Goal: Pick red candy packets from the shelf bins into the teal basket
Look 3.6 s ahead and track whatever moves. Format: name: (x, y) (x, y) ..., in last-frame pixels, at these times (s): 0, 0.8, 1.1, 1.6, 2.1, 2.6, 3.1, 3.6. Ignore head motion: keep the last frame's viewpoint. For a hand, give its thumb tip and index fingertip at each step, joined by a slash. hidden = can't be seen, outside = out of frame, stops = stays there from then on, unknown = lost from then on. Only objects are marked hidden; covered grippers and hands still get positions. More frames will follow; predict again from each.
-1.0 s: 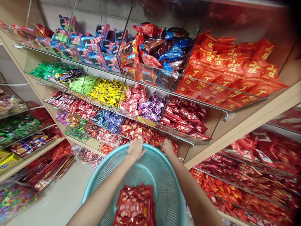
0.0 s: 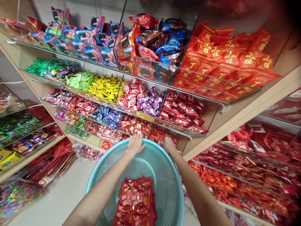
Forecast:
red candy packet: hidden (164, 136) (164, 144) hidden hidden hidden hidden hidden
right hand: (161, 141)/(165, 135) (163, 141)/(167, 134) (163, 150)/(165, 136) outside/(126, 201) (127, 222)/(123, 212) (141, 213)/(138, 189) (142, 215)/(141, 184) outside/(122, 194)

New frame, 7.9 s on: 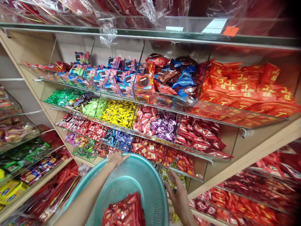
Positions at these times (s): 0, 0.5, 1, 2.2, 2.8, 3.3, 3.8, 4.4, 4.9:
teal plastic basket: (121, 198) (120, 199) (120, 199) (120, 202) stops
red candy packet: hidden hidden hidden hidden (141, 176) (140, 194) (143, 197) (147, 200) (147, 206)
right hand: (167, 182)/(170, 170) (148, 146)/(154, 144) (151, 148)/(152, 142) (153, 155)/(150, 143) (142, 181)/(143, 165) (144, 201)/(143, 183) (146, 203)/(145, 189) (157, 201)/(151, 197) unknown

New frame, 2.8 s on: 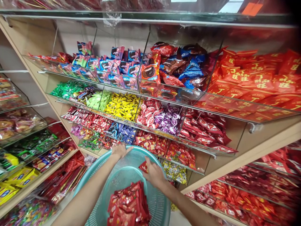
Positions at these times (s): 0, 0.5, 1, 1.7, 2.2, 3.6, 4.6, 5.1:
red candy packet: (144, 167) (142, 183) (145, 186) (149, 189) (149, 194) (149, 195) (150, 198) (150, 197)
right hand: (144, 172)/(146, 157) (146, 190)/(145, 174) (148, 192)/(147, 179) (159, 190)/(153, 186) unknown

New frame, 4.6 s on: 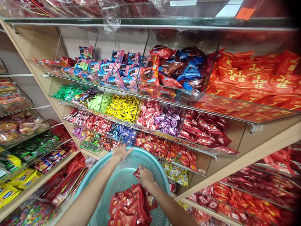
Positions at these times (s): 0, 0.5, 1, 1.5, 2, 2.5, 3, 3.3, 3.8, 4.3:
right hand: (139, 181)/(139, 166) (139, 178)/(139, 169) (152, 146)/(154, 140) (156, 144)/(158, 142) (156, 147)/(159, 138) (157, 155)/(156, 140) (158, 146)/(157, 141) (156, 144)/(157, 139) (155, 149)/(153, 138) (144, 176)/(142, 163)

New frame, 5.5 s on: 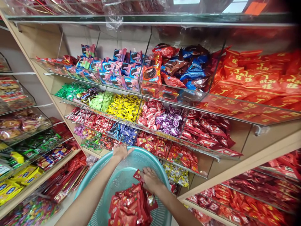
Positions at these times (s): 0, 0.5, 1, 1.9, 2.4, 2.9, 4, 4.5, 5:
right hand: (144, 183)/(139, 176) (149, 174)/(141, 171) (146, 182)/(142, 175) (148, 195)/(146, 190) (160, 152)/(158, 153) (161, 152)/(159, 154) (152, 170)/(152, 174) (154, 178)/(150, 175) unknown

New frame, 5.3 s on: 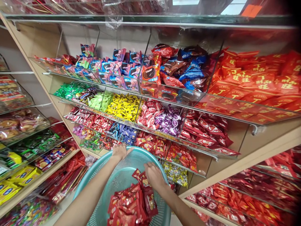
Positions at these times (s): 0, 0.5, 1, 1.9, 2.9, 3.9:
teal plastic basket: (123, 191) (123, 190) (123, 191) (123, 192) (123, 191) (123, 185)
right hand: (148, 169)/(144, 168) (161, 149)/(158, 148) (161, 149)/(158, 147) unknown

